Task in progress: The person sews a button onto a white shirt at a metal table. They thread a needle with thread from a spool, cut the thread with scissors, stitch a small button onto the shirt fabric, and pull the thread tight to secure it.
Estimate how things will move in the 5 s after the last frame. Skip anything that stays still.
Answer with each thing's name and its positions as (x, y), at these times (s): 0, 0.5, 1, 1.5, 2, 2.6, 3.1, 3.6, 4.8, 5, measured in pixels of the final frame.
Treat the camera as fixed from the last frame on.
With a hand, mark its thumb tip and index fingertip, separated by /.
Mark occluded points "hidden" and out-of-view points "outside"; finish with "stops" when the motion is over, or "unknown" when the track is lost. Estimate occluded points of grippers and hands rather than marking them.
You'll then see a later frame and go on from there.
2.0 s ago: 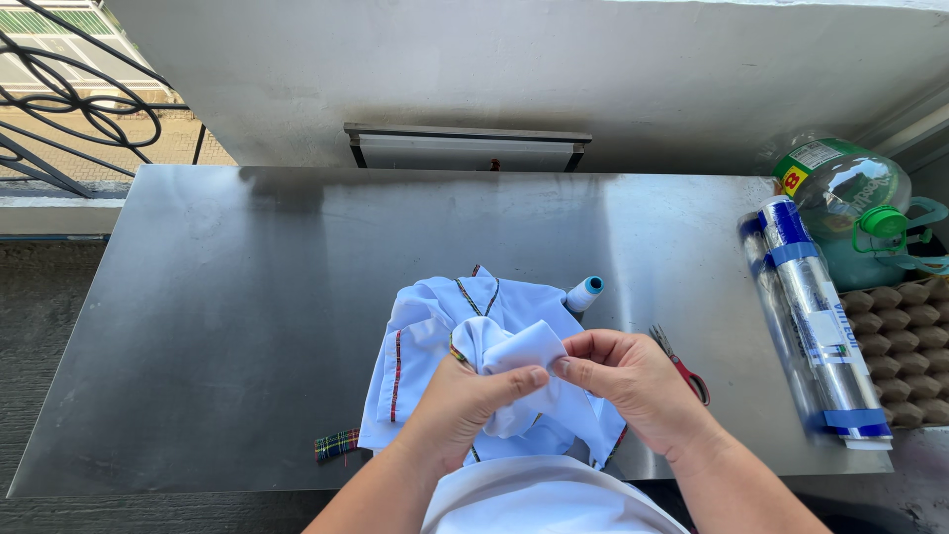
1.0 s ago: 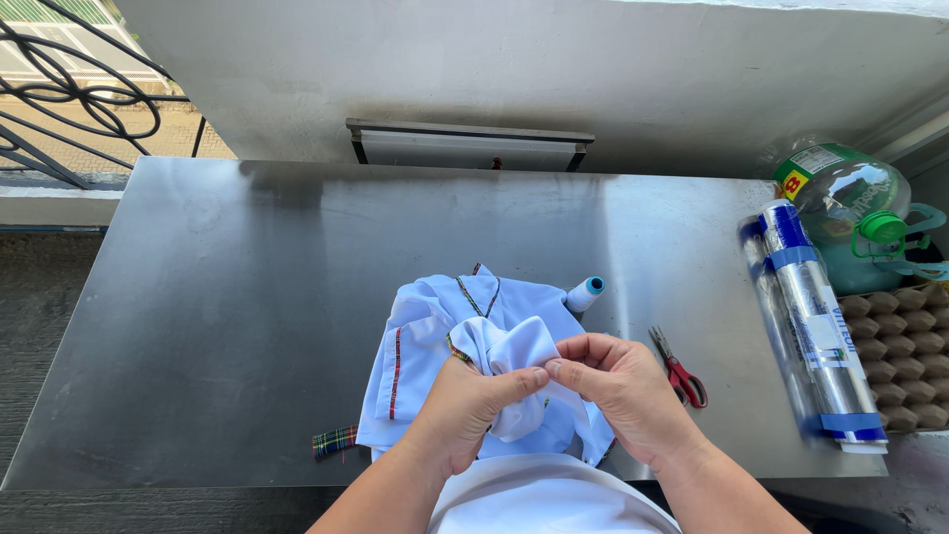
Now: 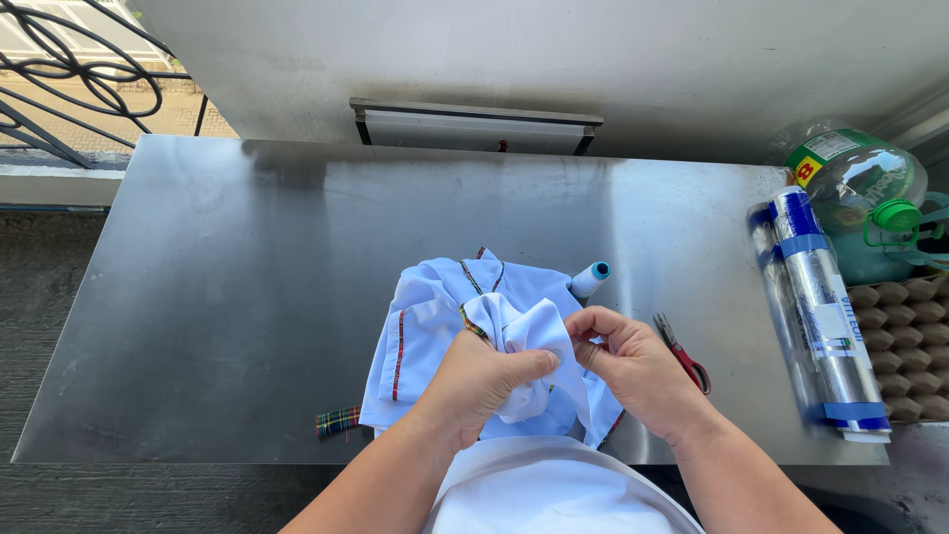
sewing needle with white thread: (575, 343) (579, 346) (580, 347) (579, 343) hidden hidden hidden hidden (658, 294) (837, 288)
left hand: (552, 361)/(548, 346) (552, 368)/(547, 346) (553, 369)/(548, 345) (551, 365)/(546, 343) (551, 364)/(546, 338) (550, 352)/(541, 336) (549, 355)/(540, 337) (550, 353)/(541, 337) (523, 344)/(516, 331) (515, 345)/(507, 331)
right hand: (568, 345)/(560, 341) (567, 351)/(557, 349) (566, 353)/(555, 349) (564, 348)/(555, 345) (565, 344)/(553, 340) (569, 343)/(558, 337) (567, 347)/(555, 343) (564, 346)/(553, 344) (671, 281)/(661, 274) (886, 242)/(866, 245)

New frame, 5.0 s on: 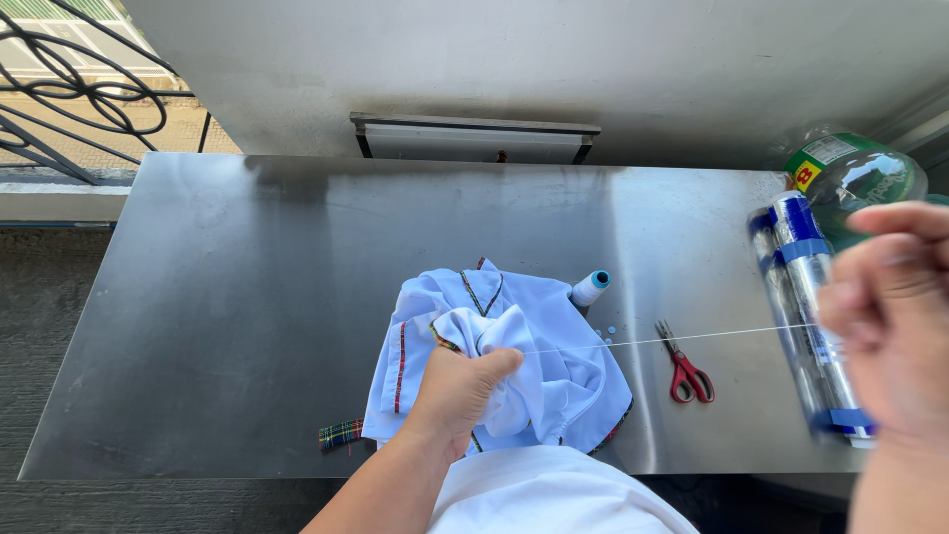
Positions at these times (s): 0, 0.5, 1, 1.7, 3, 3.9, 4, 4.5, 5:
sewing needle with white thread: (838, 297) hidden hidden (561, 318) (559, 343) (561, 351) (561, 351) stops
left hand: (517, 357)/(509, 342) (474, 346)/(468, 334) (492, 342)/(484, 327) (545, 351)/(539, 337) stops
right hand: (885, 250)/(865, 254) (886, 272)/(893, 256) unknown

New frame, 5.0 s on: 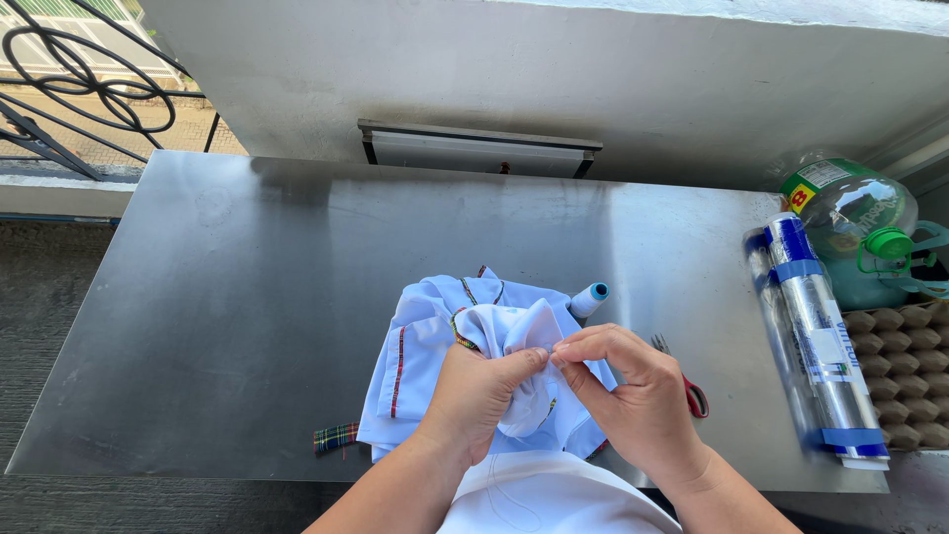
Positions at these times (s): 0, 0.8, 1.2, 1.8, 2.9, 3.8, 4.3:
sewing needle with white thread: (550, 352) hidden hidden hidden (613, 324) (823, 354) (781, 321)
left hand: (542, 353)/(539, 336) (544, 361)/(541, 340) (548, 368)/(542, 344) (548, 365)/(545, 348) (556, 373)/(549, 349) (546, 369)/(537, 345) (545, 368)/(537, 345)
right hand: (562, 365)/(562, 358) (580, 332)/(565, 314) (565, 364)/(536, 352) (569, 370)/(537, 349) (625, 324)/(624, 330) (838, 333)/(837, 333) (788, 316)/(806, 303)

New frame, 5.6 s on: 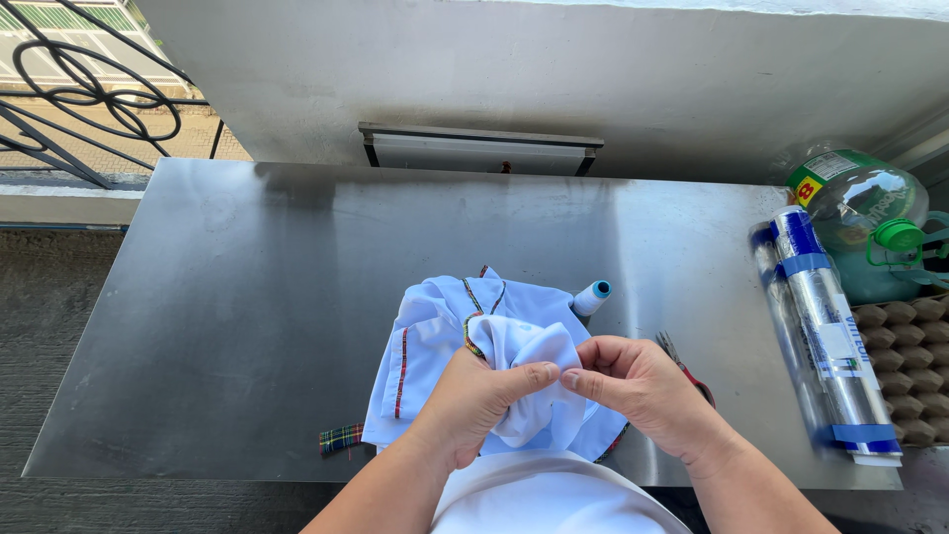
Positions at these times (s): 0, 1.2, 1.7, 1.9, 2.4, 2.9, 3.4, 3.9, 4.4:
sewing needle with white thread: hidden (575, 388) (563, 388) (558, 389) (554, 396) (553, 390) (576, 365) (542, 382) (543, 379)
left hand: (550, 374)/(547, 354) (548, 386)/(544, 364) (546, 394)/(545, 371) (535, 383)/(533, 361) (532, 393)/(542, 361) (525, 389)/(535, 362) (535, 384)/(538, 363) (525, 385)/(527, 364) (511, 368)/(507, 352)
right hand: (569, 374)/(563, 378) (585, 401)/(575, 399) (572, 401)/(553, 400) (567, 395)/(558, 397) (561, 397)/(552, 403) (568, 392)/(560, 401) (582, 361)/(579, 374) (551, 386)/(548, 390) (570, 397)/(532, 391)

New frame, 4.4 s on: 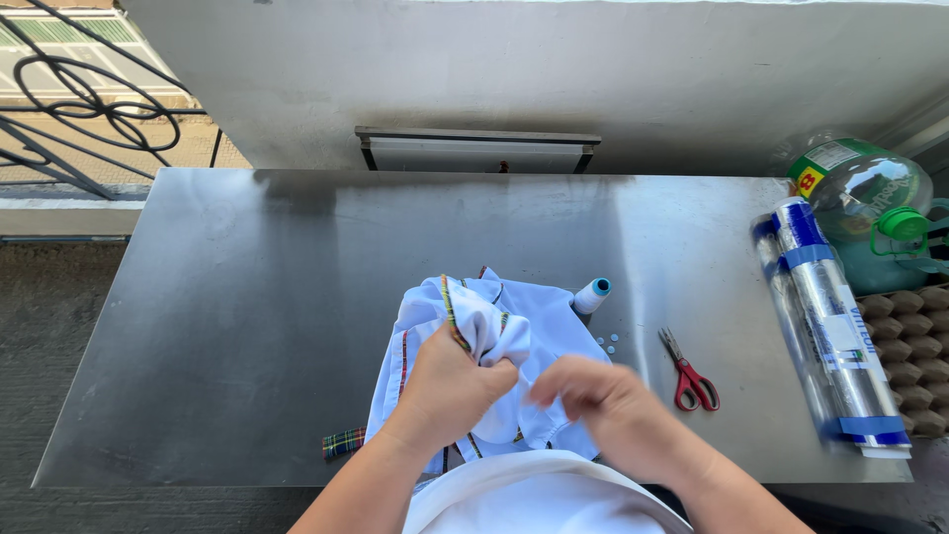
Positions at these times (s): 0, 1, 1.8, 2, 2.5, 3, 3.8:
sewing needle with white thread: (543, 377) (546, 370) (548, 371) (546, 370) (532, 374) (556, 368) (657, 325)
left hand: (509, 367)/(505, 351) (524, 378)/(524, 355) (530, 378)/(527, 356) (527, 378)/(527, 356) (520, 374)/(521, 354) (508, 360)/(503, 348) (492, 357)/(492, 344)
right hand: (570, 395)/(532, 390) (551, 376)/(541, 375) (552, 378)/(537, 375) (551, 377)/(537, 359) (537, 386)/(537, 373) (572, 370)/(568, 370) (673, 316)/(669, 312)

